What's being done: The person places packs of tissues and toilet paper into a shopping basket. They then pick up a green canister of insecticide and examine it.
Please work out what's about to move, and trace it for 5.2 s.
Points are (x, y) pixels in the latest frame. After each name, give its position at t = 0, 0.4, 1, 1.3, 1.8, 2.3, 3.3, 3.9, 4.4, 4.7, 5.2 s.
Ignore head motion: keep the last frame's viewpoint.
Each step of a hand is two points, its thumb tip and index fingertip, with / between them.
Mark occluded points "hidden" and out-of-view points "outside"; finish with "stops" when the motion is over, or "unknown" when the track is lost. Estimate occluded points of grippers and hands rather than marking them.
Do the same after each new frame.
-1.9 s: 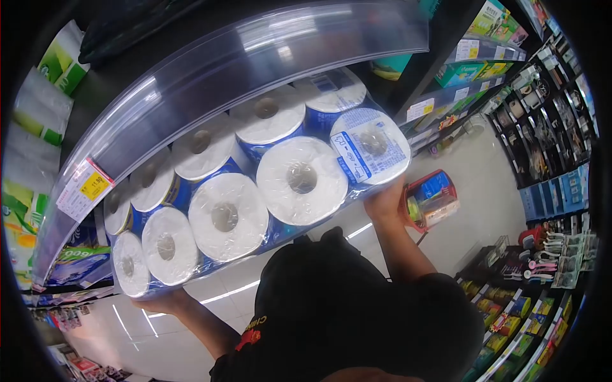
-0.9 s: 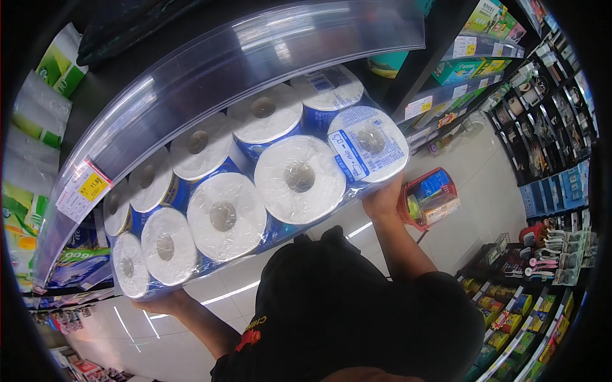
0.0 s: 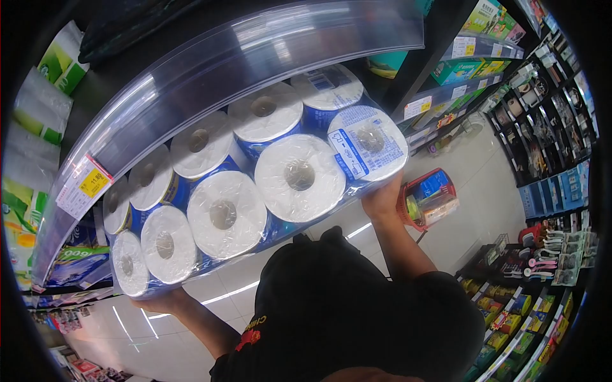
blue ten-roll toilet paper pack: (247, 175) (245, 174) (228, 185) (224, 184) (214, 191) (213, 193) (212, 193) (204, 204) (201, 186) (207, 186) (212, 181)
left hand: (127, 286)/(126, 265) (128, 287)/(124, 264) (129, 288)/(127, 265) (127, 289)/(124, 265) (129, 292)/(125, 268) (130, 293)/(126, 268) (126, 293)/(123, 268) (114, 294)/(111, 270) (102, 301)/(93, 281) (116, 294)/(97, 275) (110, 268)/(97, 262)
right hand: (398, 158)/(376, 142) (395, 159)/(376, 142) (388, 162)/(378, 144) (377, 164)/(377, 144) (386, 159)/(378, 144) (364, 171)/(378, 147) (379, 162)/(381, 142) (389, 150)/(399, 130) (436, 131)/(420, 113) (416, 141)/(404, 124) (392, 149)/(391, 131)

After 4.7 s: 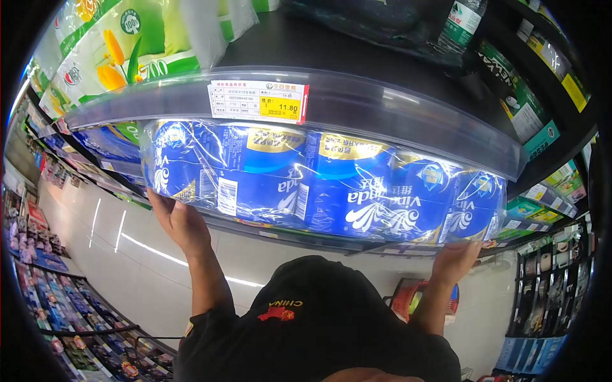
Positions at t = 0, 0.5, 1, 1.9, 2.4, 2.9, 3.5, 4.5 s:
blue ten-roll toilet paper pack: (327, 181) (327, 180) (328, 177) (346, 167) (361, 175) (375, 173) stops
red wheeled shopping basket: (422, 303) (422, 303) (422, 303) (422, 303) (422, 303) (422, 303) (452, 300) (465, 308)
left hand: (173, 201)/(158, 171) (180, 176)/(165, 160) (187, 153)/(176, 138) (208, 121)/(194, 111) (196, 129)/(176, 129) (242, 177)/(230, 160) (388, 279)/(389, 270) (437, 303)/(438, 292)
right hand: (472, 243)/(471, 226) (451, 240)/(459, 227) (441, 238)/(440, 238) (460, 187)/(452, 182) (450, 199)/(453, 187) (417, 238)/(431, 224) (386, 316)/(396, 314) (399, 319)/(408, 314)

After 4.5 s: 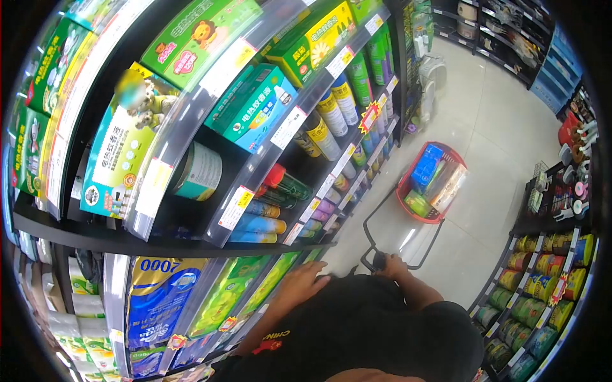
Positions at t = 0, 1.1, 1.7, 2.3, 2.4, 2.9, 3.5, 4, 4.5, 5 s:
red wheeled shopping basket: (432, 182) (427, 150) (461, 127) (479, 112) (478, 112) (474, 97) (476, 79) (481, 69) (485, 67) (479, 86)
left hand: (327, 278)/(323, 264) (353, 197)/(353, 187) (410, 168)/(406, 160) (443, 158)/(437, 152) (444, 157)/(437, 151) (439, 125)/(434, 123) (427, 117)/(420, 118) (433, 130)/(430, 138) (447, 136)/(443, 144) (433, 131)/(430, 137)
right hand: (375, 275)/(388, 255) (381, 221)/(392, 210) (426, 192)/(429, 185) (462, 186)/(462, 176) (464, 185)/(462, 176) (468, 157)/(466, 152) (475, 125)/(473, 124) (483, 107)/(479, 108) (475, 93)/(480, 107) (476, 115)/(480, 124)

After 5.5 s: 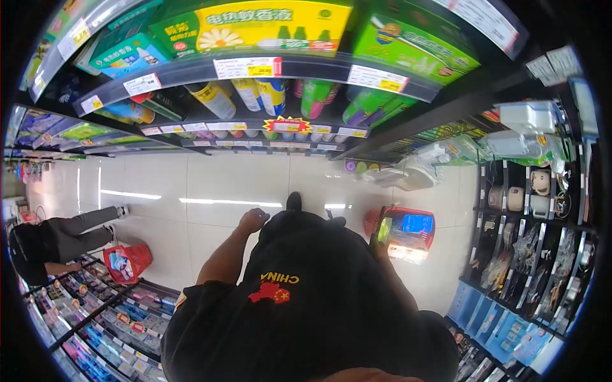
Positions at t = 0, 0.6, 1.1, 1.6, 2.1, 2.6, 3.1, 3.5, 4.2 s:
red wheeled shopping basket: (402, 233) (394, 232) (399, 234) (384, 237) (365, 240) stops
green insecticide spray canister: (390, 112) (390, 112) (390, 112) (390, 112) (390, 112) (390, 112) (390, 112) (381, 114) (372, 113)
left hand: (270, 218)/(265, 217) (268, 208)/(264, 210) (264, 224)/(260, 225) (251, 198)/(249, 200) (233, 221)/(233, 214) (235, 205)/(237, 208) (234, 225)/(231, 222) (239, 218)/(239, 218) (239, 219)/(238, 220)
right hand: (365, 243)/(371, 236) (378, 225)/(364, 238) (369, 213)/(366, 224) (355, 228)/(358, 219) (399, 165)/(402, 162) (402, 130)/(412, 122) (372, 107)/(399, 94) (373, 94)/(395, 101) (365, 116)/(400, 104)

